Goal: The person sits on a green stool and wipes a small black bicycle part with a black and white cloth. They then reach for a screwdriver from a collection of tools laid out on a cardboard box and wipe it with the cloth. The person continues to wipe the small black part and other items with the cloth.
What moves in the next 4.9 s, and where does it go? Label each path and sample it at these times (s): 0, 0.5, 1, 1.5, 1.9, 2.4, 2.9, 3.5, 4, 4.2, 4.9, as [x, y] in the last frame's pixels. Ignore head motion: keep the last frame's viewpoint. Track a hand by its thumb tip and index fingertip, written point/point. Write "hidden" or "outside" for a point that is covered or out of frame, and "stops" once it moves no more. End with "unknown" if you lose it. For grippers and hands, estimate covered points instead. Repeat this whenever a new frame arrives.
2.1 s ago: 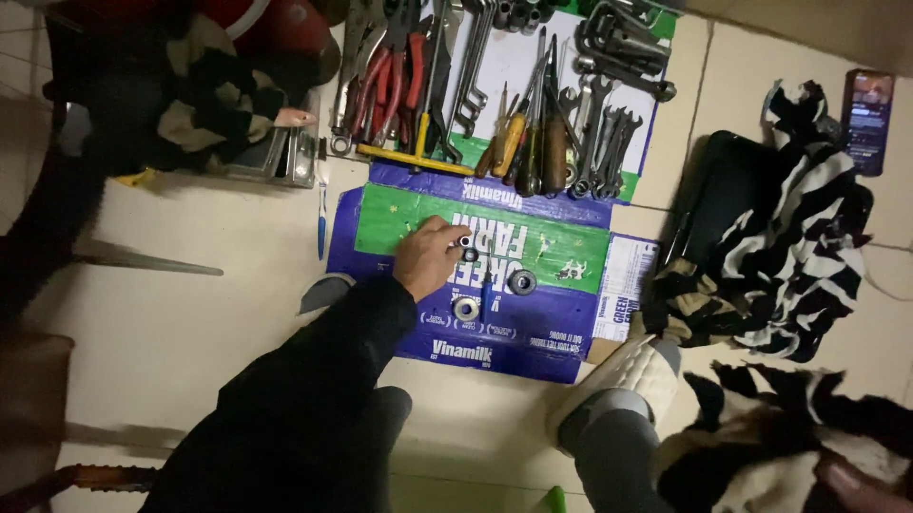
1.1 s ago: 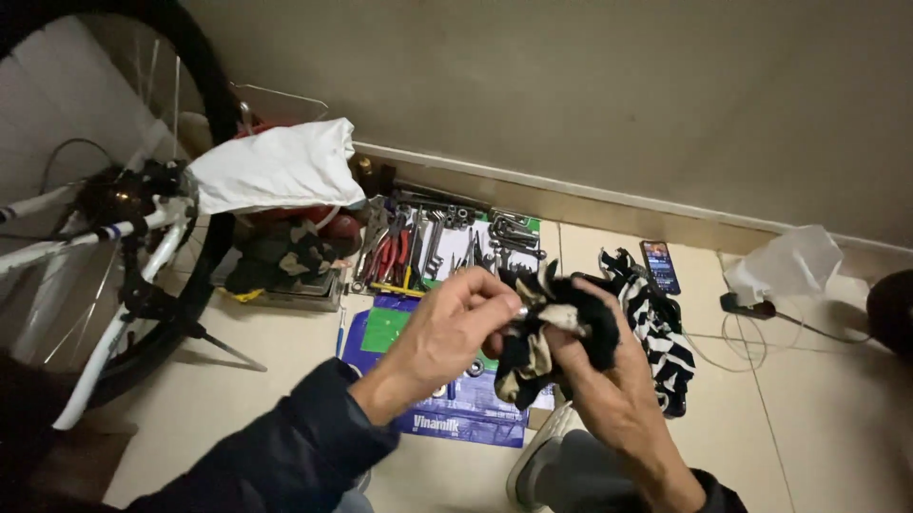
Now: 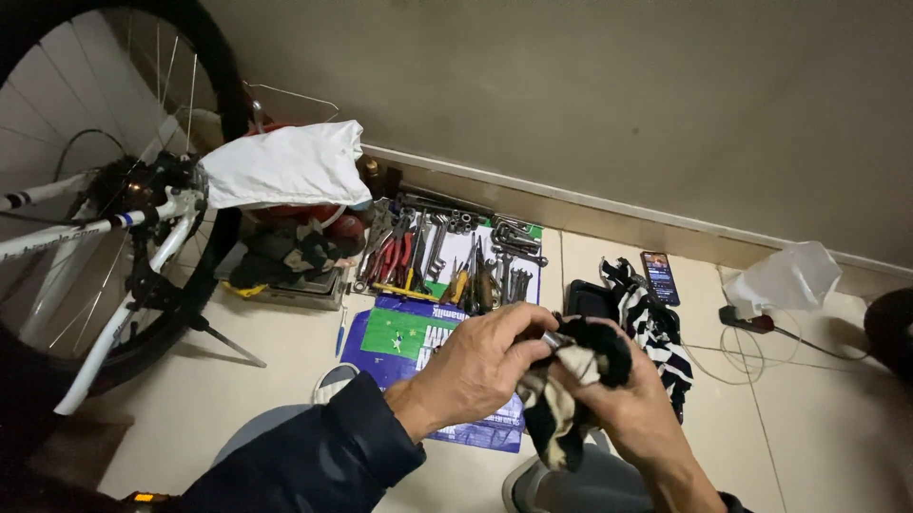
small silver metal cylindrical bicycle part: [553, 341] [556, 348] [549, 347] [556, 355] [561, 360] [560, 359] [559, 362] [565, 322] [554, 302] [572, 330] [572, 341]
black and cream striped cloth: [571, 382] [569, 401] [558, 400] [565, 413] [583, 410] [581, 406] [564, 412] [584, 380] [617, 361] [594, 378] [588, 381]
left hand: [538, 347]/[550, 332] [545, 350]/[535, 359] [539, 354]/[536, 356] [546, 356]/[536, 367] [548, 369]/[540, 368] [552, 367]/[544, 371] [551, 357]/[543, 369] [561, 346]/[573, 313] [547, 302]/[565, 295] [563, 331]/[561, 316] [568, 348]/[569, 335]
right hand: [561, 377]/[560, 337] [571, 400]/[569, 350] [575, 404]/[560, 344] [566, 401]/[568, 368] [568, 386]/[570, 374] [576, 386]/[577, 373] [584, 414]/[574, 370] [588, 355]/[583, 334] [623, 344]/[621, 304] [583, 371]/[588, 307] [589, 350]/[587, 339]

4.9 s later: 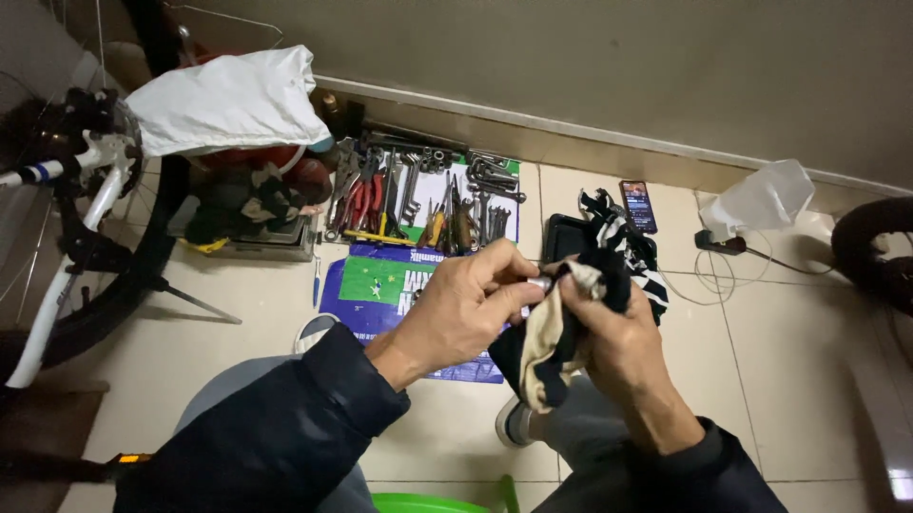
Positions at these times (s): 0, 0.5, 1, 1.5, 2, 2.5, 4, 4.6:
black and cream striped cloth: [559, 322] [561, 328] [553, 326] [548, 332] [543, 333] [541, 330] [550, 330] [558, 303]
left hand: [536, 291]/[537, 278] [545, 298]/[542, 292] [540, 289]/[536, 292] [530, 287]/[527, 293] [522, 282]/[519, 293] [521, 284]/[521, 288] [533, 289]/[524, 295] [531, 280]/[530, 262]
right hand: [559, 291]/[557, 280] [556, 291]/[561, 281] [553, 295]/[559, 286] [543, 311]/[550, 289] [529, 315]/[535, 290] [531, 309]/[545, 286] [544, 317]/[551, 279] [551, 284]/[570, 264]

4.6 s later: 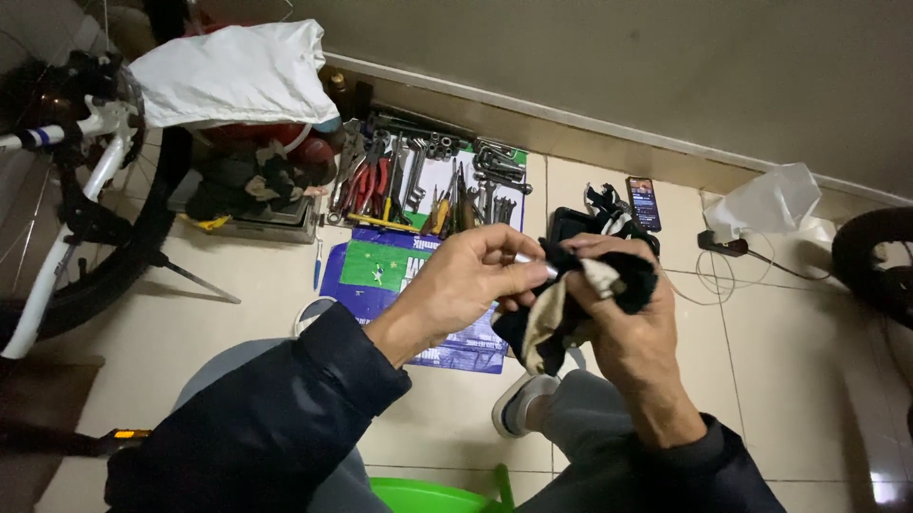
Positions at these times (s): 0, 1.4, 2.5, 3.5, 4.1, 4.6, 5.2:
small silver metal cylindrical bicycle part: [544, 269] [535, 251] [530, 295] [536, 258] [546, 298] [563, 304] [551, 295]
black and cream striped cloth: [568, 299] [579, 296] [552, 331] [602, 290] [563, 329] [585, 340] [588, 339]
left hand: [541, 275]/[540, 257] [531, 226]/[533, 256] [541, 267]/[516, 296] [539, 273]/[543, 252] [552, 307]/[536, 292] [546, 299]/[542, 291] [553, 306]/[542, 290]
right hand: [561, 280]/[582, 260] [583, 281]/[597, 260] [545, 320]/[546, 295] [603, 270]/[619, 237] [556, 307]/[558, 273] [581, 311]/[582, 278] [579, 300]/[580, 273]

